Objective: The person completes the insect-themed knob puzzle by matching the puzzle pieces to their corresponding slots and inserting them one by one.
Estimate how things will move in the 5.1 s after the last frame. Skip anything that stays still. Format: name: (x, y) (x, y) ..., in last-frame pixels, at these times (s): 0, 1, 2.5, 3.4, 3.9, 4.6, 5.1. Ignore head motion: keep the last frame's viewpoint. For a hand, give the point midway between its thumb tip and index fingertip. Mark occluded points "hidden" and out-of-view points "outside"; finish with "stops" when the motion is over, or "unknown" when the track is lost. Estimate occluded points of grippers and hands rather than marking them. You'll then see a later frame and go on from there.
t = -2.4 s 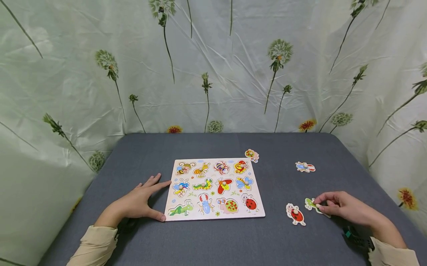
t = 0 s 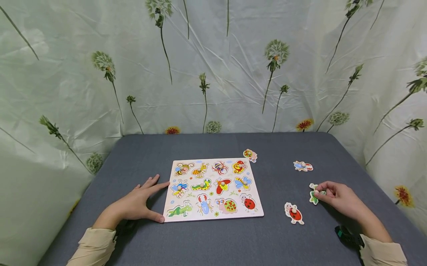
green grasshopper puzzle piece: (316, 195) (313, 195) (308, 190) (285, 182) (268, 178) (248, 179) (238, 179)
right hand: (315, 195) (315, 197) (308, 191) (286, 184) (269, 182) (250, 181) (239, 181)

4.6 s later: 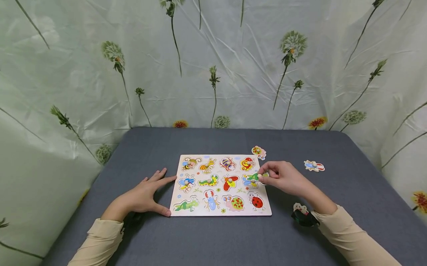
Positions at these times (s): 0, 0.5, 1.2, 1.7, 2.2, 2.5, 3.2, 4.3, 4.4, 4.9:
green grasshopper puzzle piece: (257, 177) (246, 177) (233, 180) (225, 184) (220, 186) (218, 187) (208, 189) (191, 197) (190, 199) (186, 204)
right hand: (258, 180) (247, 180) (233, 183) (225, 186) (221, 187) (218, 189) (207, 192) (189, 199) (188, 200) (185, 205)

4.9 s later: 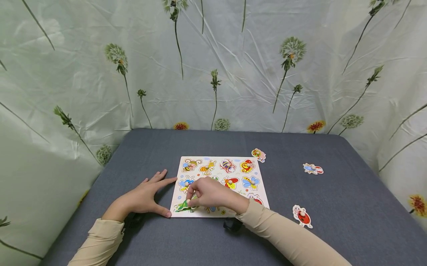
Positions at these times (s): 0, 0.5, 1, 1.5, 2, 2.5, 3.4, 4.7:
right hand: (186, 206) (183, 207) (183, 209) (184, 209) (184, 209) (194, 201) (227, 179) (271, 164)

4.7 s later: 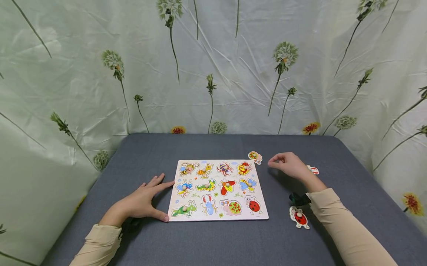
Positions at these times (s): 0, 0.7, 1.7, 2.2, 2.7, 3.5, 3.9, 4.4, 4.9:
blue stag beetle puzzle piece: (312, 170) hidden (308, 170) (307, 169) (308, 169) (306, 169) (303, 170) (300, 170) (299, 171)
right hand: (268, 165) (286, 162) (302, 166) (305, 168) (307, 169) (309, 171) (303, 171) (298, 171) (299, 171)

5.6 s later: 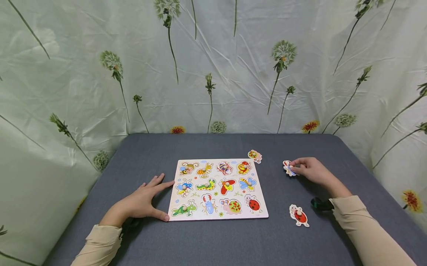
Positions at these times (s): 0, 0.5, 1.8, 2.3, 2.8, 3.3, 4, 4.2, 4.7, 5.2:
blue stag beetle puzzle piece: (290, 168) (279, 169) (250, 179) (240, 184) (231, 187) (224, 190) (213, 199) (211, 202) (209, 203) (209, 205)
right hand: (289, 169) (278, 169) (248, 179) (237, 185) (229, 189) (222, 191) (211, 200) (209, 202) (207, 206) (207, 208)

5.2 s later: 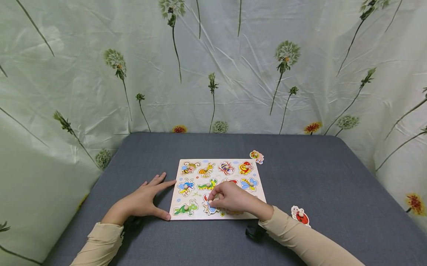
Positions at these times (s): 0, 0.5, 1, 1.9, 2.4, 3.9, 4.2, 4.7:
right hand: (208, 207) (208, 207) (208, 208) (227, 185) (239, 170) (253, 157) stops

